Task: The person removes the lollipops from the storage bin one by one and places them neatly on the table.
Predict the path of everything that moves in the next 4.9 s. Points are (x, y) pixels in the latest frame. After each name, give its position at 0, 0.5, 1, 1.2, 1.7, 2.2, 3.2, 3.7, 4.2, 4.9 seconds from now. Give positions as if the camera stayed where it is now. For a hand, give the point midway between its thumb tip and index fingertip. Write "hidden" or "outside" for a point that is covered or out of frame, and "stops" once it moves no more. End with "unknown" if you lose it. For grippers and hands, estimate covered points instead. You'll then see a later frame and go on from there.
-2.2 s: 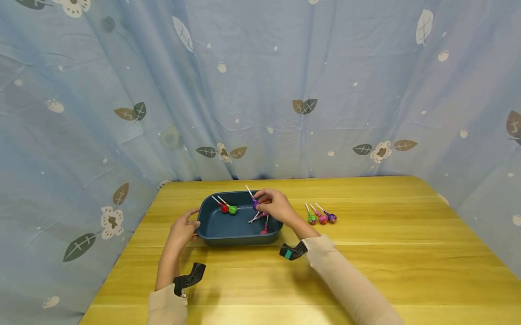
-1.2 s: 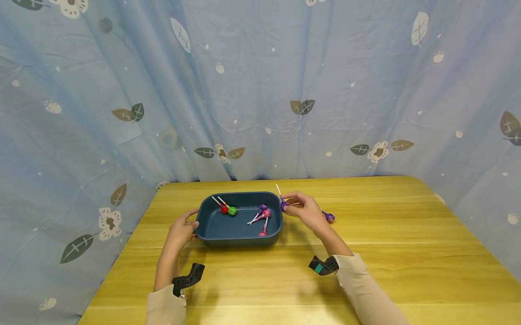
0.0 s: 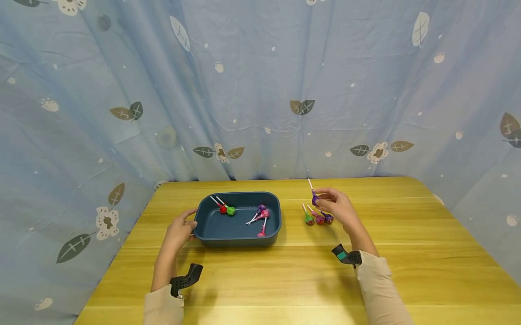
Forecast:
purple lollipop: (314, 197) (323, 200) (333, 203) (334, 206) (336, 211) (335, 214) stops
right hand: (314, 196) (323, 199) (332, 202) (334, 205) (336, 212) (335, 214) (335, 212) (331, 201) (303, 197) (247, 197)

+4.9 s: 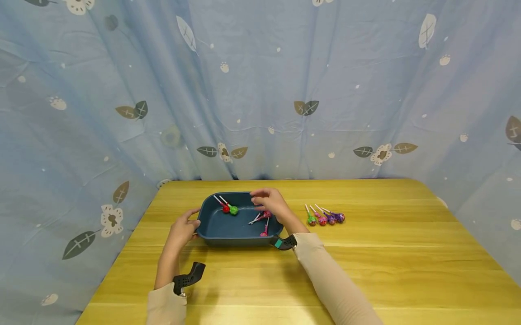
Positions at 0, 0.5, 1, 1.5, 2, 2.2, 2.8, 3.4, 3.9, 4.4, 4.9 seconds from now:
green lollipop: (233, 209) (233, 209) (233, 211) (229, 213) (235, 208) (241, 207) (259, 207) (277, 209) (292, 208) (305, 204) (323, 198)
right hand: (250, 197) (233, 201) (229, 210) (228, 214) (234, 210) (240, 208) (258, 209) (276, 211) (291, 209) (304, 203) (325, 197)

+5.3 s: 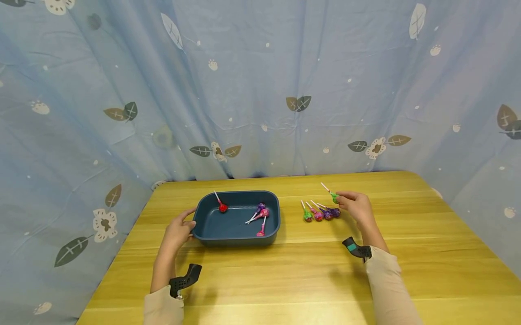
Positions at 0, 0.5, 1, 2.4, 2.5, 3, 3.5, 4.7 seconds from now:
green lollipop: (334, 196) (340, 204) (341, 209) hidden hidden (342, 208) stops
right hand: (336, 194) (343, 201) (342, 204) (327, 195) (318, 195) (268, 191) (230, 197) (214, 210)

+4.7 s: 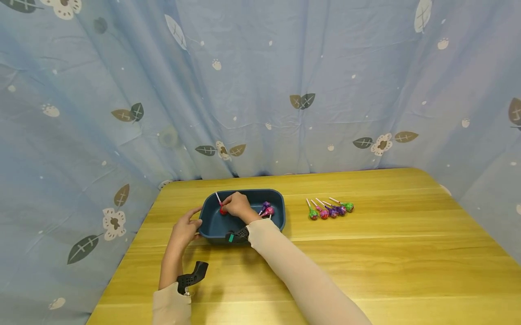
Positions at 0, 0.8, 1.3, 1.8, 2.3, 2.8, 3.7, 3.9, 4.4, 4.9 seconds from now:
red lollipop: (222, 209) (229, 212) (239, 207) (256, 204) (279, 199) (296, 197) (342, 195) (352, 197) (356, 203) (353, 206)
right hand: (220, 208) (224, 210) (234, 204) (250, 202) (274, 198) (292, 193) (340, 190) (350, 192) (355, 197) (352, 200)

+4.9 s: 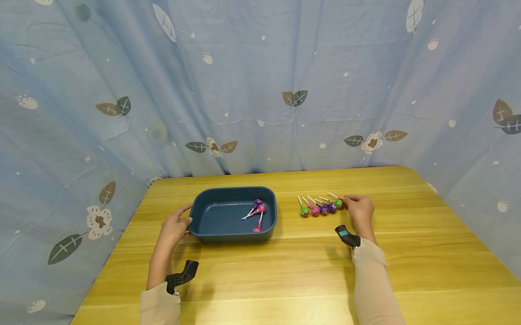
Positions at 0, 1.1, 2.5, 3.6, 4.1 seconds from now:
pink lollipop: (260, 209) (260, 209) (260, 209) (253, 211) (248, 212)
right hand: (343, 197) (347, 191) (255, 192) (245, 208) (243, 214)

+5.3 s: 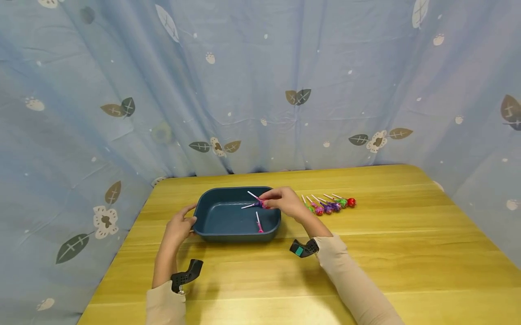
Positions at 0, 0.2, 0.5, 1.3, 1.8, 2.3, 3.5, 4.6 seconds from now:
pink lollipop: (262, 203) (268, 203) (278, 205) (309, 193) (335, 190) (360, 196) (358, 205) (357, 207)
right hand: (259, 201) (265, 200) (275, 201) (307, 189) (334, 185) (359, 191) (356, 199) (344, 187)

